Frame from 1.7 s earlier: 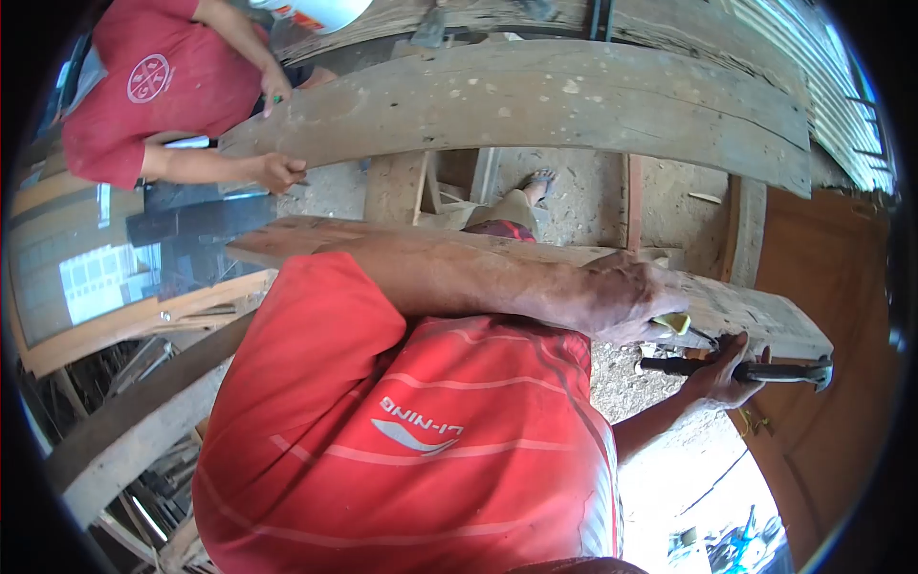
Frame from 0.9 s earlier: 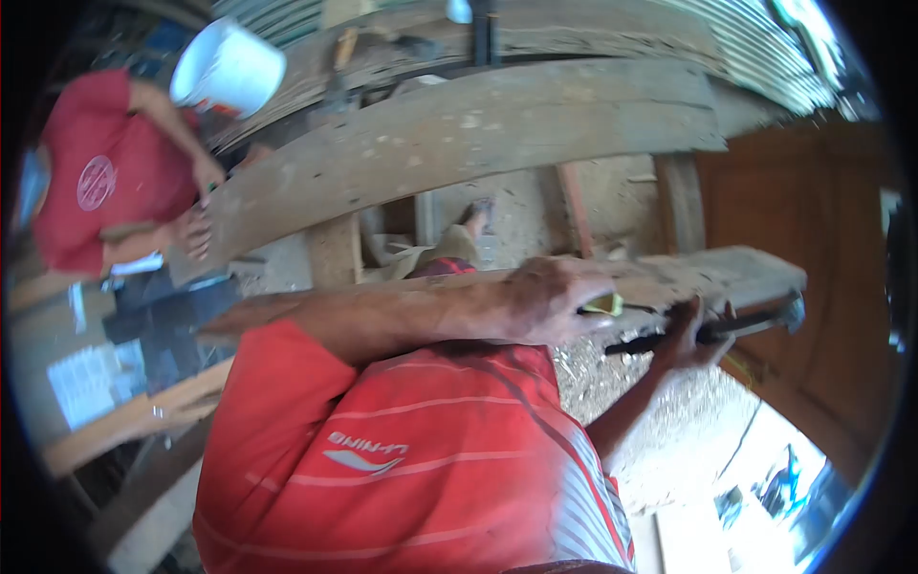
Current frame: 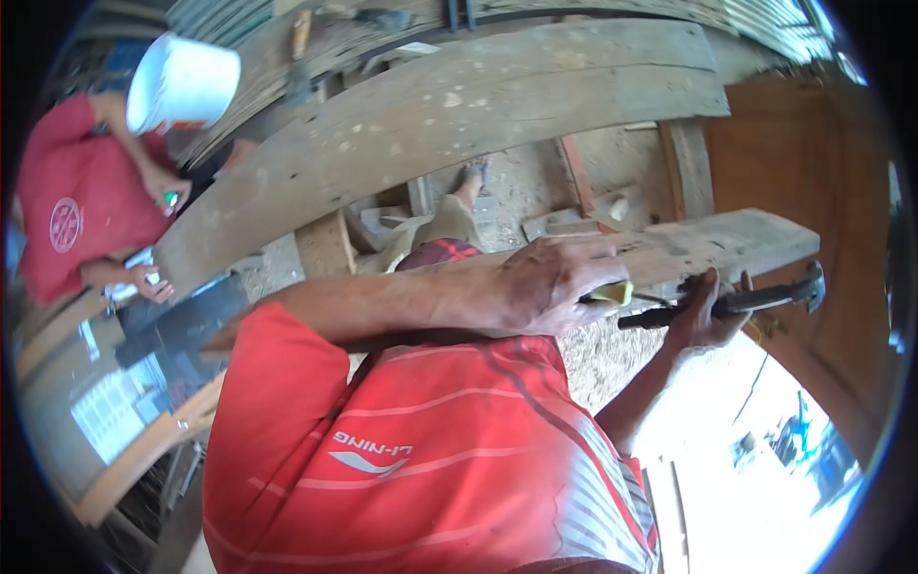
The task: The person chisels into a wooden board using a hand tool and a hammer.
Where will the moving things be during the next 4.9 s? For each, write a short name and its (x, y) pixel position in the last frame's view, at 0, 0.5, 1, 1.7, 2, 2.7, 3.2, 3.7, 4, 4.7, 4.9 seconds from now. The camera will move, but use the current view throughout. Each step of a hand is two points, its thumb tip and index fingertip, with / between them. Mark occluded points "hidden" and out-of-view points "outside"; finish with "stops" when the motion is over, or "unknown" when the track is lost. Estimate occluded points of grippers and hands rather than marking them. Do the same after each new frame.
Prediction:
claw hammer with black handle: (743, 301) (724, 319) (656, 325) (644, 344) (645, 346) (665, 394) (744, 466) (702, 423) (669, 419) (670, 401) (674, 402)
black and yellow screwdriver: (610, 294) (612, 282) (606, 305) (572, 373) (558, 366) (611, 387) (625, 306) (647, 338) (655, 370) (643, 367) (630, 382)
wooden board with chiseled holes: (631, 261) (603, 248) (532, 272) (534, 282) (493, 301) stops
left hand: (607, 311)/(615, 288) (622, 308)/(611, 290) (609, 328)/(610, 303) (560, 406)/(614, 358) (550, 390)/(589, 364) (587, 419)/(618, 388) (623, 337)/(658, 302) (647, 384)/(662, 355) (630, 383)/(659, 359) (612, 390)/(633, 366) (605, 402)/(625, 389)
right hand: (712, 271)/(745, 273) (692, 310)/(711, 306) (609, 338)/(640, 333) (594, 359)/(626, 350) (597, 359)/(624, 352) (657, 385)/(655, 373) (741, 479)/(767, 449) (678, 428)/(703, 402) (658, 406)/(657, 401) (654, 393)/(658, 389) (660, 394)/(670, 387)

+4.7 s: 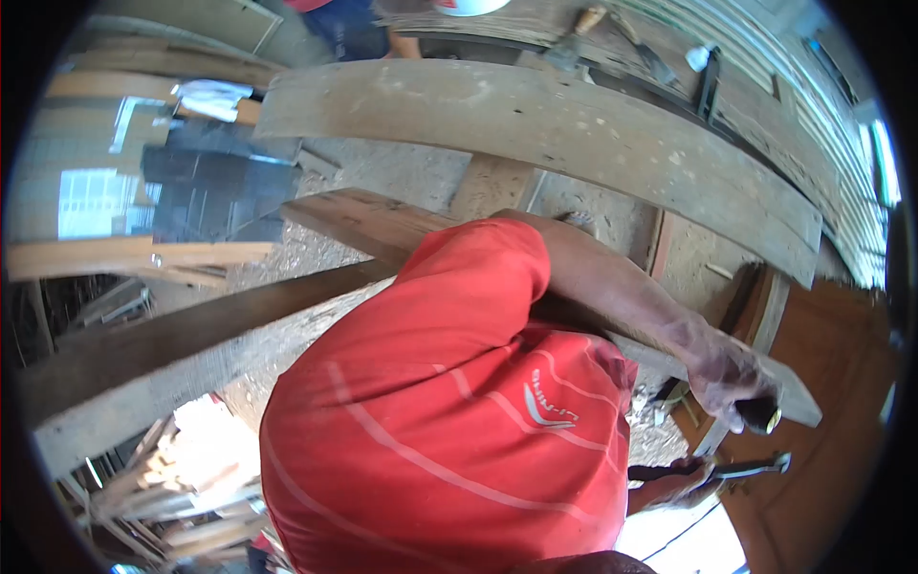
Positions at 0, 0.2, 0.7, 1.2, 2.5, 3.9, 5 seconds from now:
claw hammer with black handle: (721, 472) (720, 475) (744, 437) (733, 441) (714, 559) outside (718, 437)
black and yellow screwdriver: (757, 413) (759, 414) (761, 373) hidden (744, 387) (732, 394) (773, 375)
left hand: (730, 427)/(746, 414) (736, 428)/(754, 420) (734, 401)/(752, 388) (723, 398)/(742, 388) (724, 401)/(749, 392) (710, 406)/(734, 394) (770, 392)/(772, 383)
right hand: (713, 461)/(714, 461) (716, 465)/(719, 464) (707, 463)/(743, 459) (683, 474)/(730, 473) (681, 503)/(712, 511) (704, 551)/(709, 544) (684, 447)/(688, 453)

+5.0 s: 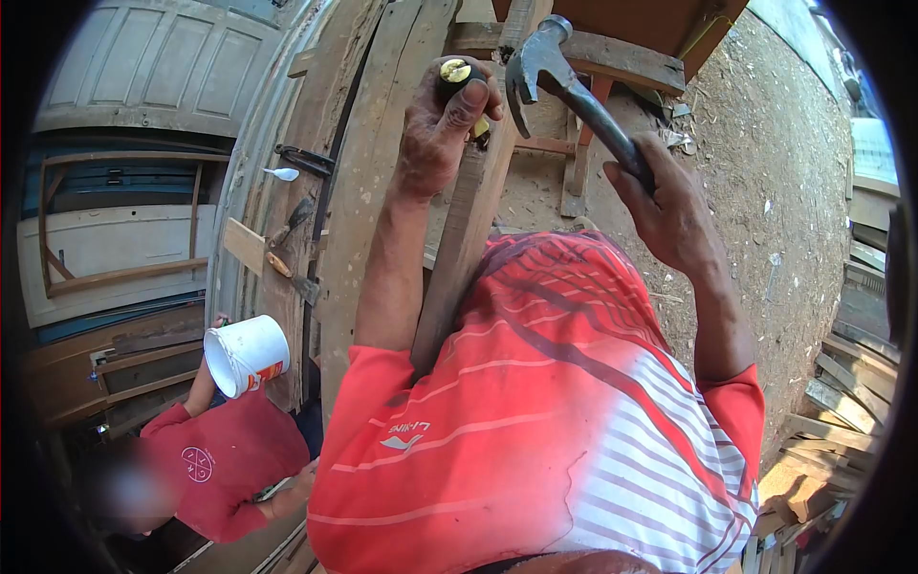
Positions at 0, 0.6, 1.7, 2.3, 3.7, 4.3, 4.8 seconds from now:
claw hammer with black handle: (595, 118) (648, 73) (478, 22) (461, 25) (462, 25) (543, 13) outside
black and yellow screwdriver: (462, 86) (488, 123) (469, 115) (469, 65) (414, 111) (454, 107) (456, 101)
wooden board with chiseled holes: (476, 194) (476, 194) (477, 186) (470, 183) (472, 183) (446, 208) (446, 208)
left hand: (478, 85)/(484, 71) (537, 138)/(518, 118) (473, 110)/(484, 87) (515, 41)/(508, 53) (441, 90)/(436, 97) (505, 104)/(482, 100) (511, 122)/(483, 112)
right hand: (616, 173)/(627, 159) (631, 151)/(646, 123) (492, 58)/(505, 50) (466, 64)/(475, 42) (461, 45)/(478, 44) (534, 53)/(546, 43) (667, 37)/(658, 21)

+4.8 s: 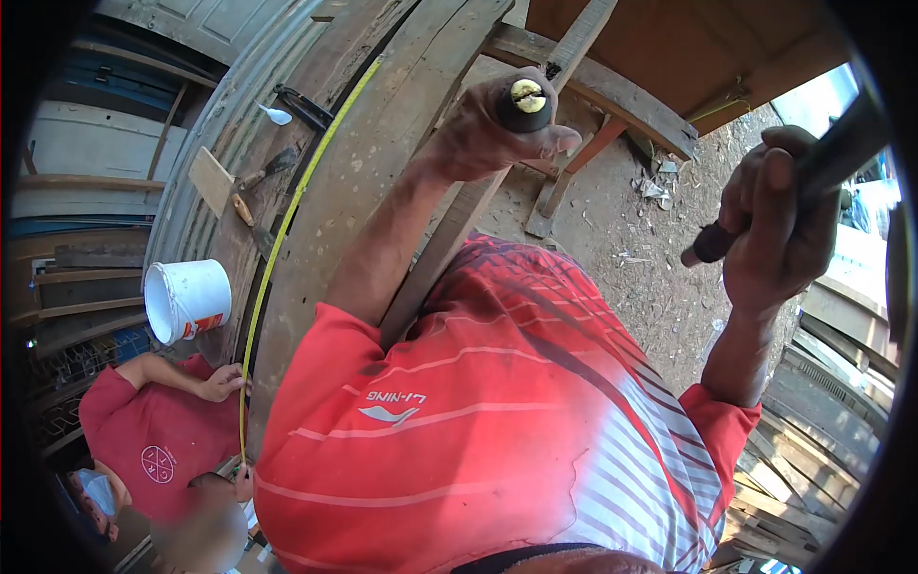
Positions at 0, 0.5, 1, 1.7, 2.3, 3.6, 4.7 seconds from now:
claw hammer with black handle: (832, 158) (857, 220) (849, 236) (606, 85) (526, 27) (532, 28) (554, 35)
black and yellow screwdriver: (524, 103) (524, 104) (522, 103) (521, 103) (512, 96) (498, 81) (515, 110)
wooden board with chiseled holes: (473, 201) (473, 201) (473, 201) (473, 201) (471, 207) (486, 170) (504, 171)
left hand: (569, 143)/(546, 124) (562, 150)/(546, 125) (566, 149)/(536, 123) (554, 141)/(540, 112) (554, 98)/(551, 79) (523, 83)/(517, 75) (552, 122)/(550, 100)
right hand: (773, 161)/(765, 140) (819, 196)/(793, 156) (801, 194)/(786, 165) (602, 139)/(615, 137) (519, 42)/(536, 42) (529, 38)/(539, 36) (549, 43)/(558, 47)

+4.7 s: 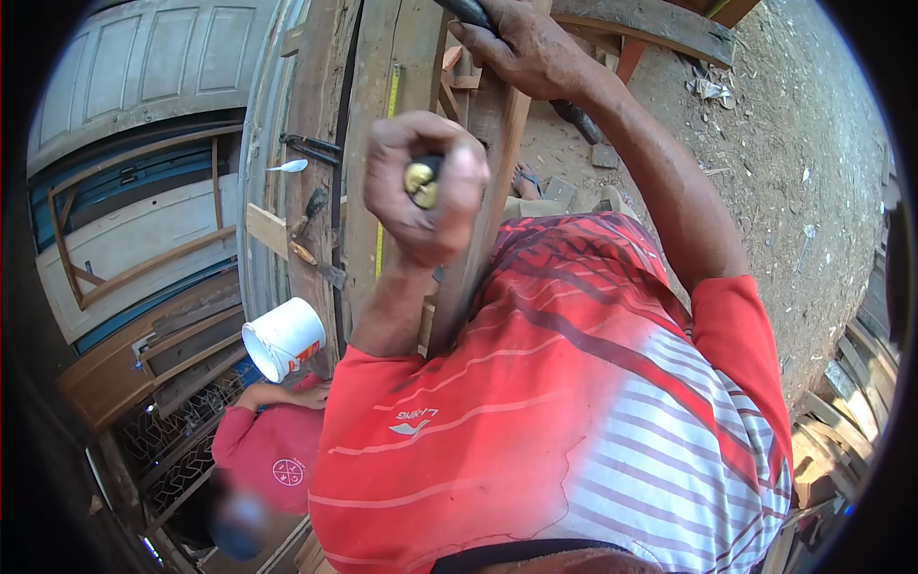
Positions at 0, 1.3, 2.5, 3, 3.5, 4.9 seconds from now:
claw hammer with black handle: (470, 13) (482, 29) (487, 23) (468, 18) (522, 73) (540, 124)
black and yellow screwdriver: (426, 179) (381, 150) (402, 104) (396, 125) (429, 116) (440, 128)
wooden board with chiseled holes: (495, 179) (483, 190) (491, 191) (483, 196) (468, 209) (468, 209)
left hand: (482, 163)/(463, 142) (352, 121)/(381, 102) (354, 61)/(385, 66) (406, 160)/(441, 102) (503, 126)/(473, 114) (495, 157)/(483, 123)
right hand: (467, 27)/(484, 22) (451, 25)/(473, 30) (460, 23)/(477, 27) (441, 20)/(457, 17) (559, 136)/(573, 106) (580, 179)/(604, 168)

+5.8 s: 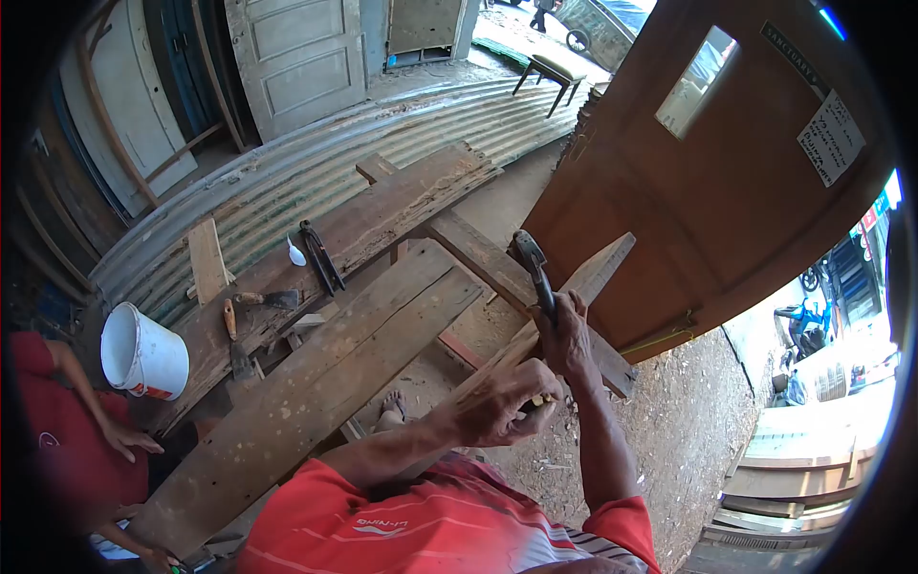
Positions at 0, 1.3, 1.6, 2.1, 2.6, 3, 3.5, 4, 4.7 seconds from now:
claw hammer with black handle: (542, 287) (558, 374) (563, 382) (563, 384) (555, 375) (554, 371) (554, 374) (548, 371) (557, 378)
black and yellow screwdriver: (534, 403) (502, 375) (495, 410) (514, 414) (512, 346) (517, 392) (478, 371) (456, 414) (454, 369)
wooden board with chiseled holes: (509, 356) (436, 405) (453, 403) (483, 372) (439, 399) (450, 390) (440, 398) (444, 389) (445, 404)
left hand: (544, 407)/(557, 392) (524, 374)/(516, 375) (517, 416)/(512, 408) (541, 407)/(535, 401) (543, 353)/(528, 347) (541, 388)/(526, 378) (494, 376)/(487, 369) (480, 417)/(477, 405) (460, 358)/(456, 352)
right hand: (539, 310)/(545, 304) (553, 293)/(551, 308) (560, 298)/(556, 316) (563, 304)/(561, 317) (550, 292)/(549, 308) (546, 283)/(550, 298) (544, 293)/(547, 308) (539, 286)/(539, 298) (551, 298)/(553, 314)

